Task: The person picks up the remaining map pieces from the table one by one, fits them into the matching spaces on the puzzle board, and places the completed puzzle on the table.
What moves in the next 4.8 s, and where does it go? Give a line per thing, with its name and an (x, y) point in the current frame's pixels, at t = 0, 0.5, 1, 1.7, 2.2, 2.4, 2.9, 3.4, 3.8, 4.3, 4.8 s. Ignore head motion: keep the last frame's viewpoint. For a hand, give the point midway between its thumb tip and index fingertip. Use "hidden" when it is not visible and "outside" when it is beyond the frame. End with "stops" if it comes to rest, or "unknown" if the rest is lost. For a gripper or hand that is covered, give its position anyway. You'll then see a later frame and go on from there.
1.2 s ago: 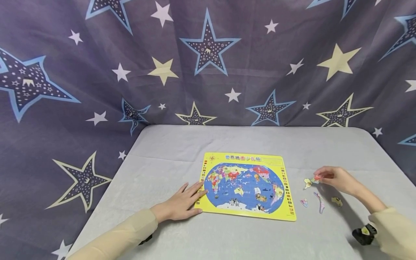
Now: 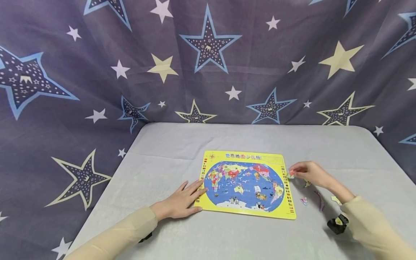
red, green and blue map piece: (291, 175) (279, 174) (267, 174) (250, 172) (240, 173) (236, 173) (228, 176) (220, 178) (217, 179) stops
right hand: (287, 171) (275, 172) (262, 172) (246, 170) (235, 170) (232, 171) (224, 173) (217, 175) (213, 177) stops

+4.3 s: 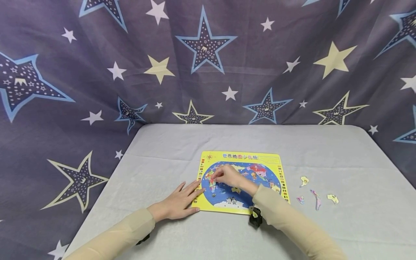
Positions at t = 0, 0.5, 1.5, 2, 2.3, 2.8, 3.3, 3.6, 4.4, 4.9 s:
right hand: (208, 179) (208, 179) (207, 182) (208, 182) (208, 182) (208, 182) (215, 179) (224, 177) (255, 177) (270, 182)

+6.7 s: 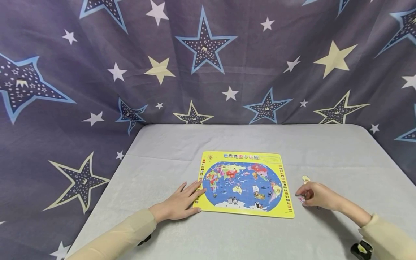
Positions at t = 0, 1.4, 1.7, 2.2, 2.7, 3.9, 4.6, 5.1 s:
small pink and blue map piece: (302, 199) (303, 200) (303, 199) (300, 197) (292, 193) (266, 188) (249, 187) (238, 187)
right hand: (293, 200) (294, 201) (294, 201) (293, 196) (284, 191) (261, 186) (245, 185) (233, 185)

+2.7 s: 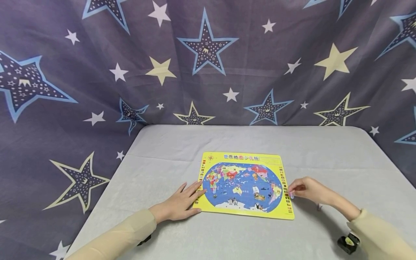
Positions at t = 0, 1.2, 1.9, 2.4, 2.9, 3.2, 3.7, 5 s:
small pink and blue map piece: (292, 194) (266, 189) (249, 188) (238, 187) (228, 188) (222, 188) (217, 189) (214, 189)
right hand: (284, 193) (261, 187) (245, 186) (234, 186) (224, 186) (218, 186) (213, 186) (209, 187)

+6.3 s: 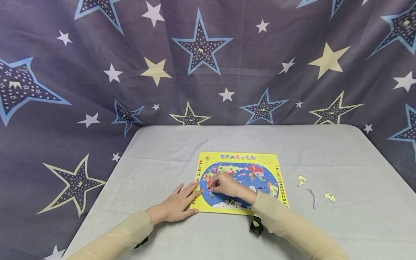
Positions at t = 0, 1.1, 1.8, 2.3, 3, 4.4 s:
right hand: (205, 188) (217, 186) (234, 186) (250, 183) (273, 179) (292, 178)

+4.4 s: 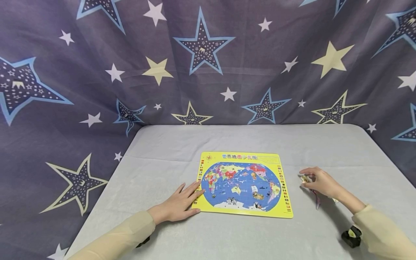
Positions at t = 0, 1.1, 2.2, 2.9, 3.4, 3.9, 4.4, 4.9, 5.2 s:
pale yellow tapered map piece: (304, 179) (304, 180) (301, 178) (290, 178) (283, 180) (278, 183) (276, 186) (276, 188) (275, 189)
right hand: (295, 178) (295, 182) (295, 174) (285, 172) (279, 176) (274, 179) (272, 182) (271, 184) (270, 185)

